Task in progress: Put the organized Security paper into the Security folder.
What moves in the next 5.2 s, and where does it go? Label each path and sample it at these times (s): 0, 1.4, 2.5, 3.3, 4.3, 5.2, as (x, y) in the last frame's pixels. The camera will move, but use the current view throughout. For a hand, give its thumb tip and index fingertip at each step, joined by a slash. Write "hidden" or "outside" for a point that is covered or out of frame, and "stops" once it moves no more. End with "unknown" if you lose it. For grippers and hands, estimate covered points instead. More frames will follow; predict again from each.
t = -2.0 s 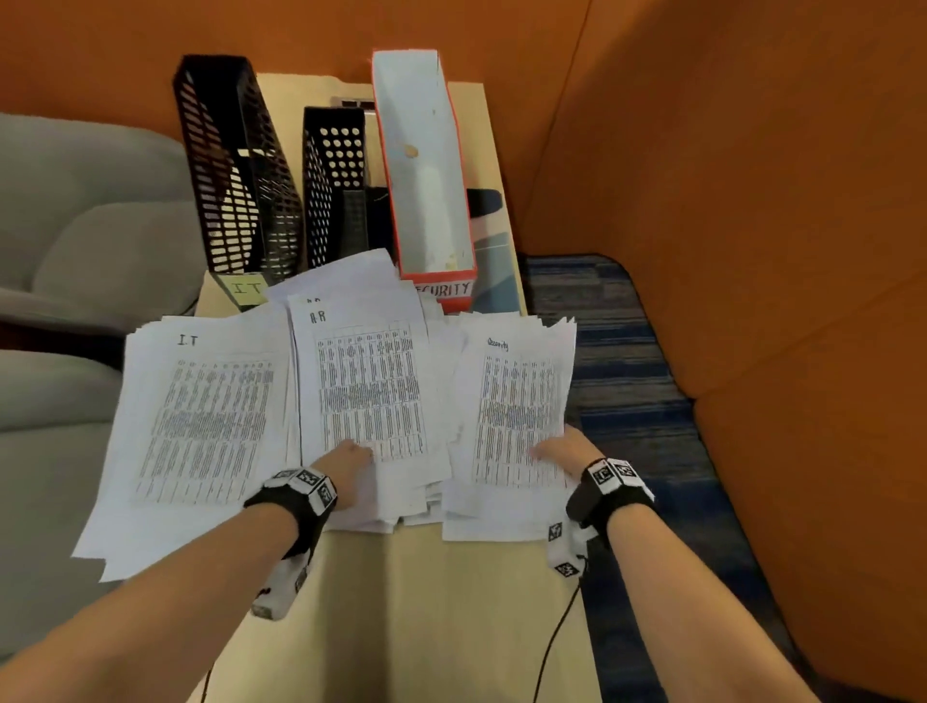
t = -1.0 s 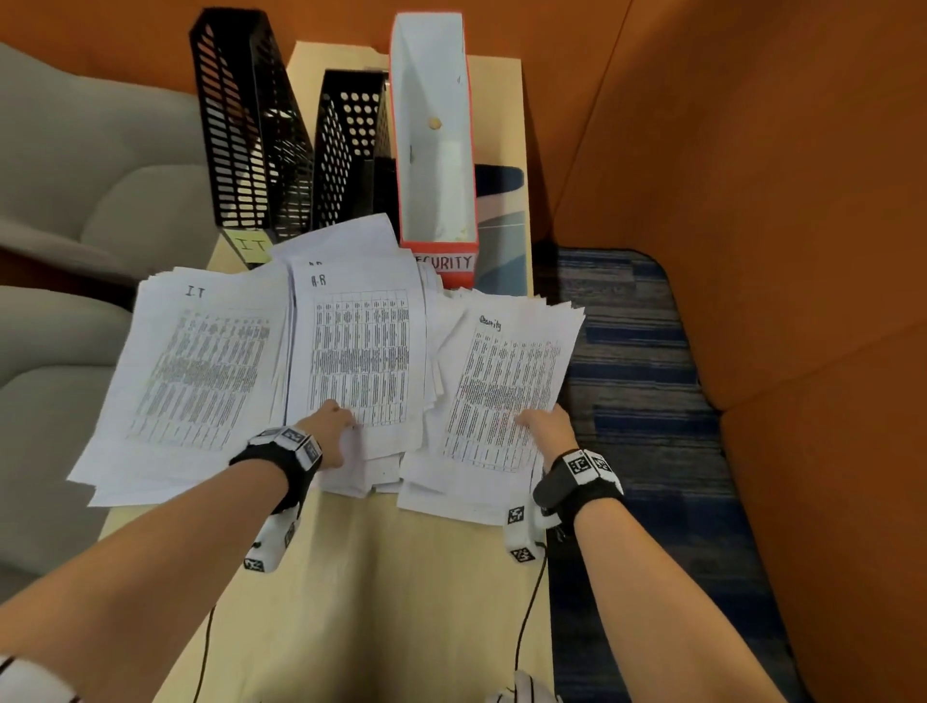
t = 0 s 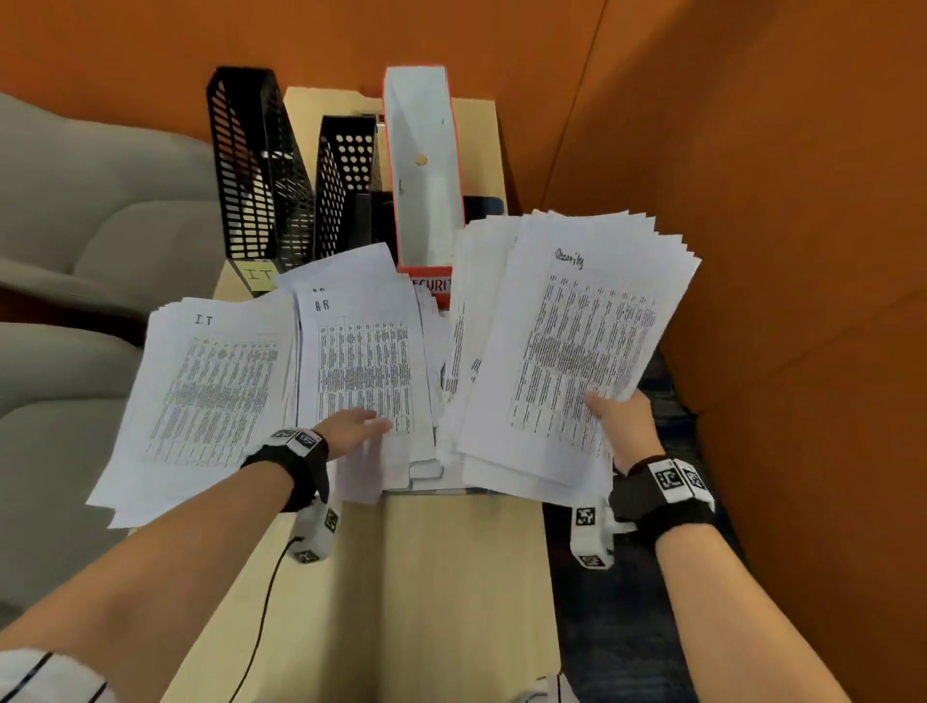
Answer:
Security paper stack: (574, 355) (347, 509) (361, 510) (371, 513) (389, 500) (375, 512)
left hand: (392, 420)/(377, 414) (280, 491)/(273, 486) (295, 535)/(286, 513) (316, 511)/(302, 503) (241, 464)/(181, 423) (241, 533)/(257, 497)
right hand: (587, 394)/(599, 378) (466, 455)/(527, 432) (411, 556)/(434, 540) (400, 528)/(436, 492) (455, 462)/(452, 453) (457, 507)/(468, 489)

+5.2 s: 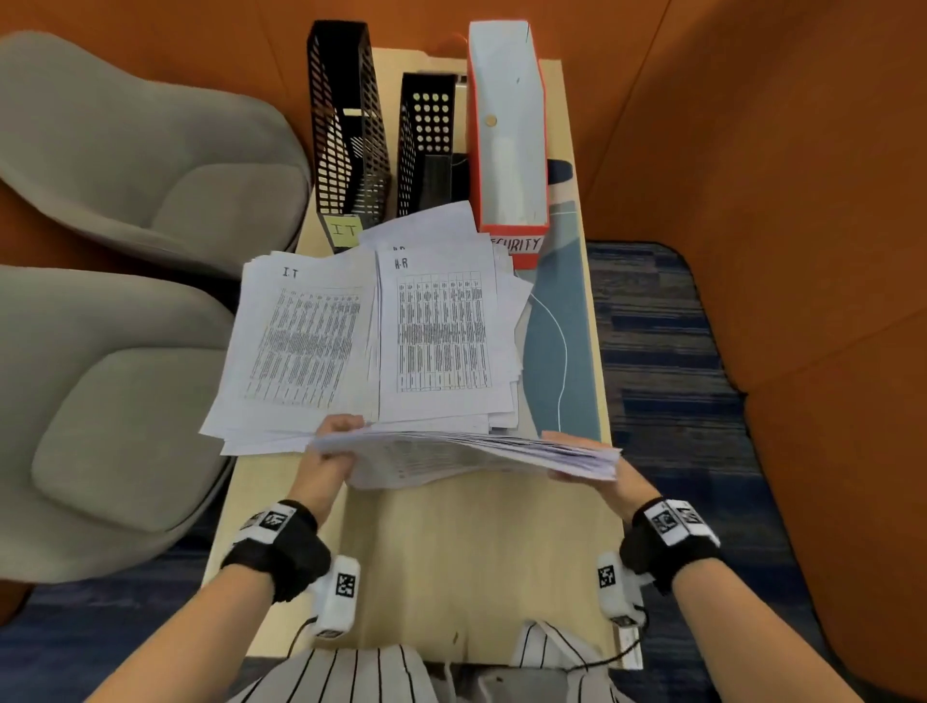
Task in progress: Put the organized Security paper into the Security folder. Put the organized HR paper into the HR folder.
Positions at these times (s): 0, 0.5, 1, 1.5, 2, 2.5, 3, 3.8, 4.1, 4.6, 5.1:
Security paper stack: (463, 454) (480, 414) (519, 42) (511, 87) (513, 143) (513, 173) stops
HR paper stack: (442, 333) (442, 333) (442, 333) (442, 333) (442, 333) (442, 333) (437, 318) (406, 324) (419, 336) (499, 405) (495, 415)
left hand: (355, 460)/(365, 430) (401, 407)/(389, 396) (424, 88)/(417, 101) (503, 171)/(495, 157) (474, 245)/(489, 226) (441, 250)/(436, 214) (363, 386)/(349, 342) (331, 382)/(345, 330) (338, 397)/(346, 332) (403, 394)/(406, 380) (420, 400)/(417, 390)
right hand: (554, 448)/(554, 436) (552, 427)/(549, 405) outside (572, 143)/(565, 129) (549, 184)/(543, 168) (535, 259)/(552, 280) (479, 331)/(503, 310) (458, 326)/(474, 324) (479, 337)/(493, 341) (572, 404)/(602, 396) (532, 431)/(581, 384)

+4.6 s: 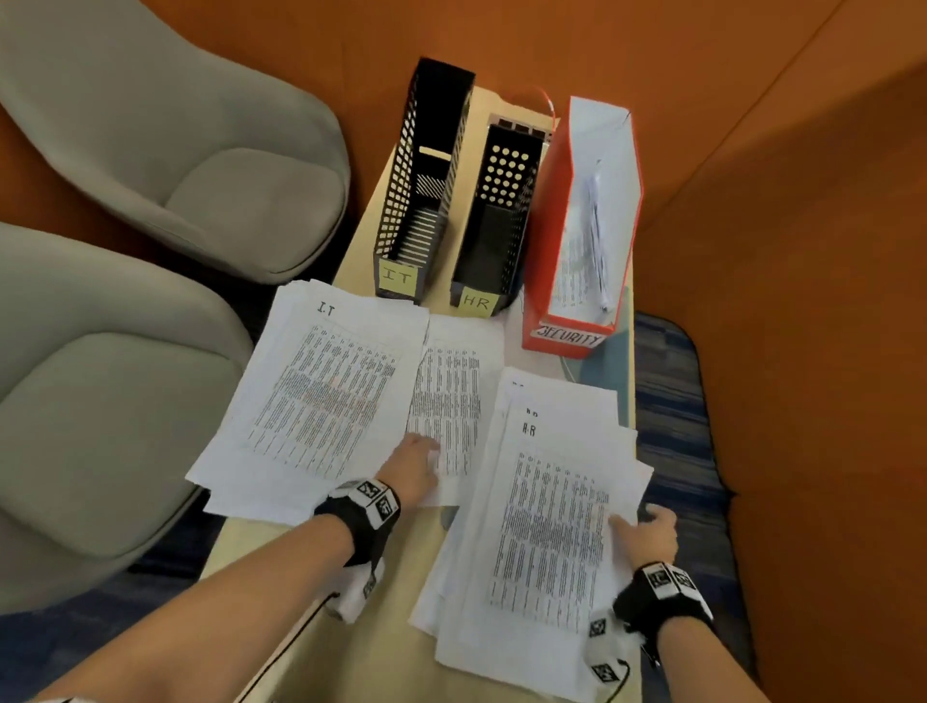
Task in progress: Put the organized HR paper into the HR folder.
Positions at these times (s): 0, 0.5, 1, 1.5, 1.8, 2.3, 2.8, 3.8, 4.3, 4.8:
HR paper stack: (547, 529) (530, 537) (517, 536) (529, 564) (534, 524) (532, 523) (528, 531) (614, 495) (580, 478) (517, 518)
left hand: (429, 474)/(431, 455) (446, 485)/(442, 470) (435, 472)/(447, 435) (519, 494)/(573, 448) (514, 654)/(524, 570) (493, 516)/(483, 496) (495, 497)/(485, 469) (570, 438)/(575, 404) (529, 419)/(519, 407) (456, 519)/(452, 493)
right hand: (608, 522)/(639, 517) (561, 544)/(619, 499) (528, 570)/(571, 494) (595, 515)/(599, 507) (599, 482)/(587, 503) (564, 544)/(580, 518) (552, 547)/(559, 515) (641, 497)/(640, 457) (622, 465)/(626, 450) (578, 526)/(605, 545)

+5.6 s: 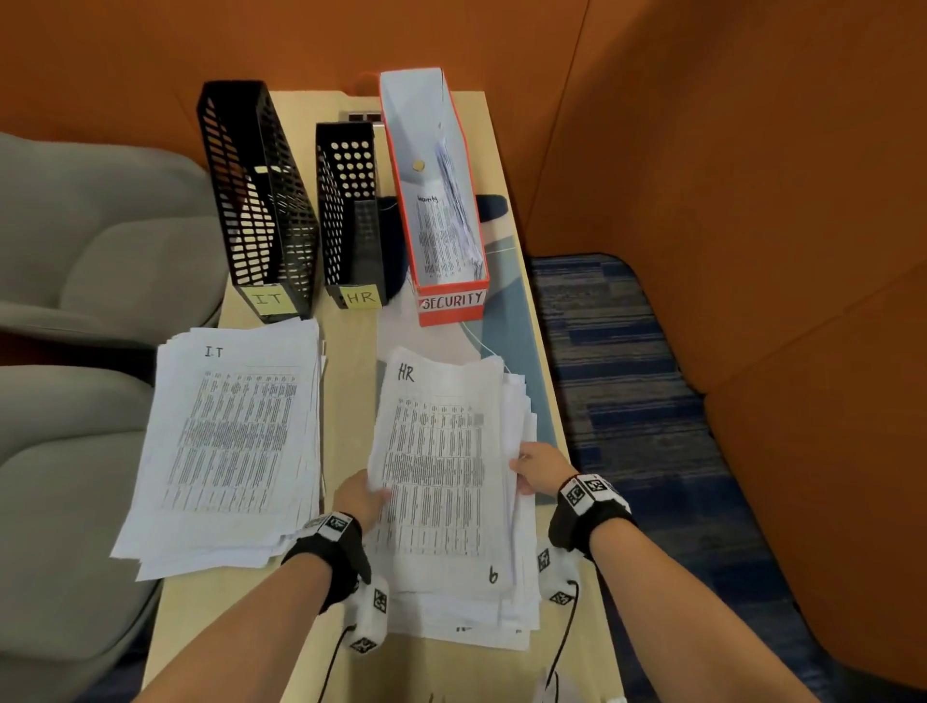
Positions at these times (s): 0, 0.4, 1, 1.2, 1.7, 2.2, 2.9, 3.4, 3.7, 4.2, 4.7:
HR paper stack: (442, 481) (459, 475) (459, 488) (460, 490) (477, 413) (477, 383) (445, 370) (439, 420) (441, 402) (439, 379) (336, 175)
left hand: (390, 488)/(380, 482) (393, 484)/(388, 489) (427, 492)/(386, 490) (426, 486)/(392, 491) (421, 417)/(419, 389) (410, 383)/(414, 355) (318, 353)/(319, 337) (324, 419)/(340, 396) (325, 402)/(330, 392) (339, 378)/(344, 360) (283, 257)/(288, 240)
right hand: (513, 462)/(515, 470) (535, 432)/(533, 440) (488, 495)/(539, 468) (493, 495)/(544, 464) (513, 434)/(519, 409) (496, 394)/(507, 370) (553, 407)/(553, 381) (535, 432)/(535, 414) (534, 431)/(530, 403) (516, 375)/(518, 359) (412, 201)/(462, 199)

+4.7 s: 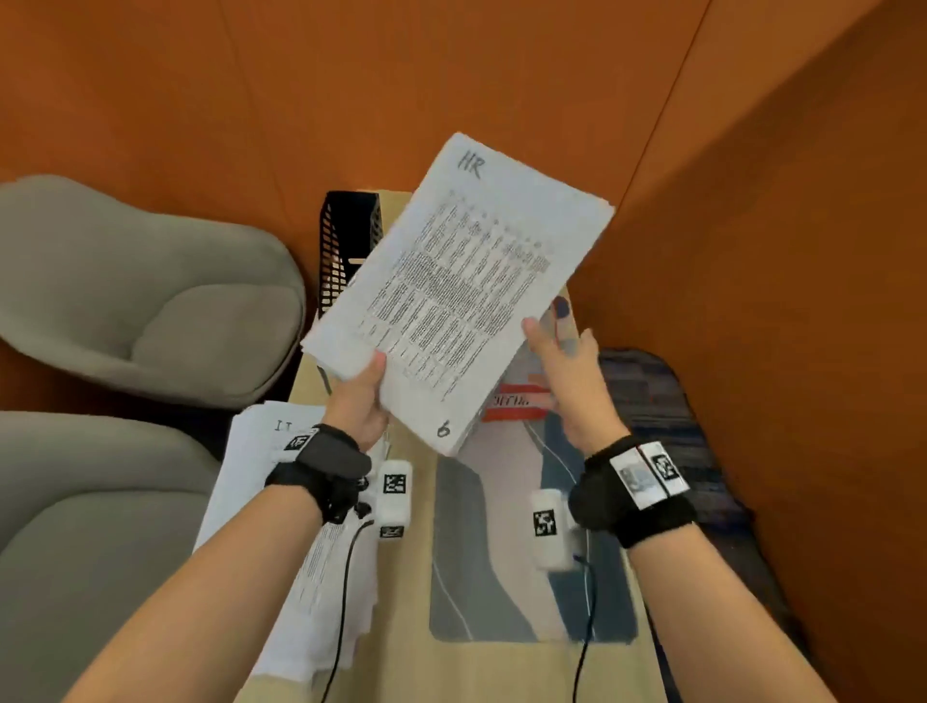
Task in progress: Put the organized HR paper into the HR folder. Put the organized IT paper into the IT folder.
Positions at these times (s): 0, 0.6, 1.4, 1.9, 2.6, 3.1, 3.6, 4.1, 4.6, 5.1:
HR paper stack: (456, 290) (428, 212) (376, 267) (374, 290) (392, 331) stops
IT paper stack: (282, 529) (282, 529) (282, 529) (282, 529) (311, 549) (376, 488) (455, 486) (422, 587) (401, 531) (396, 512)
left hand: (386, 353)/(388, 335) (402, 299)/(402, 286) (411, 393)/(429, 385) (327, 386)/(337, 375) (250, 520)/(251, 504) (304, 502)/(303, 455) (367, 550)/(373, 532) (294, 600)/(299, 558) (249, 544)/(242, 538) (283, 524)/(291, 497)
right hand: (528, 322)/(562, 316) (480, 270)/(486, 267) (449, 363)/(451, 347) (461, 377)/(466, 377) (358, 524)/(394, 496) (431, 514)/(430, 462) (545, 499)/(539, 468) (530, 589)/(525, 546) (531, 543)/(525, 520) (479, 527)/(482, 497)

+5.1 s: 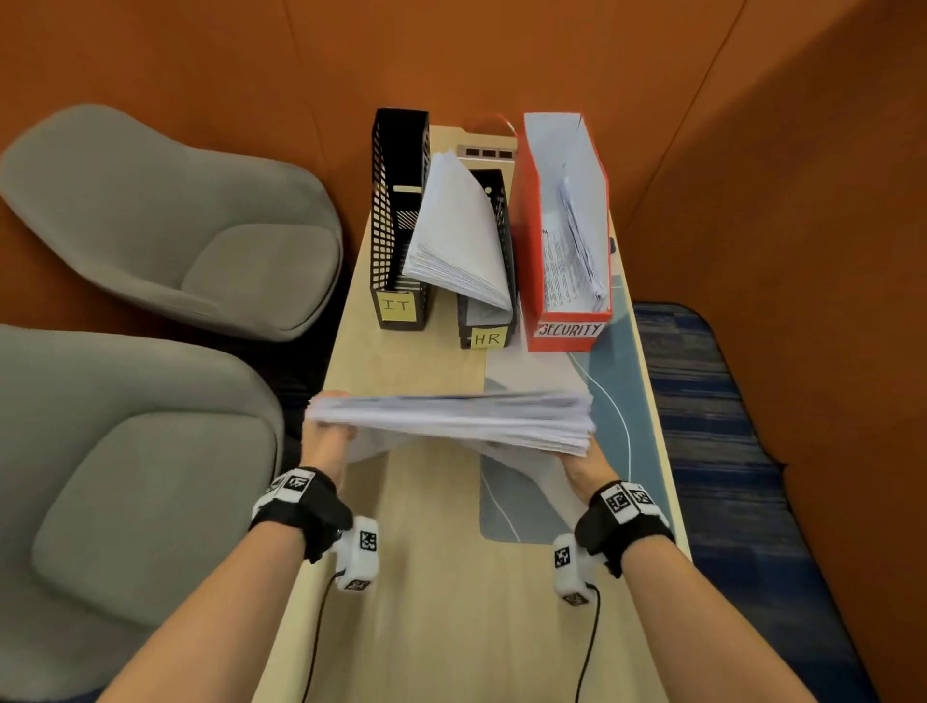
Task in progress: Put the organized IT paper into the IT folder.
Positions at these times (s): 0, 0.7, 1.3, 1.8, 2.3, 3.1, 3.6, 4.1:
IT paper stack: (452, 423) (419, 138) (476, 59) (377, 161) (329, 216) (360, 189) (387, 188) (372, 204)
left hand: (351, 425)/(356, 403) (357, 225)/(364, 215) (387, 270)/(358, 258) (370, 276)/(368, 257) (380, 287)/(390, 287) (382, 279)/(368, 262) (376, 291)/(364, 266) (377, 287)/(374, 268)
right hand: (532, 438)/(534, 413) (467, 178)/(470, 200) (459, 146)/(442, 169) (430, 250)/(433, 222) (387, 273)/(390, 260) (395, 261)/(396, 265) (392, 232)/(416, 236) (409, 261)/(411, 254)

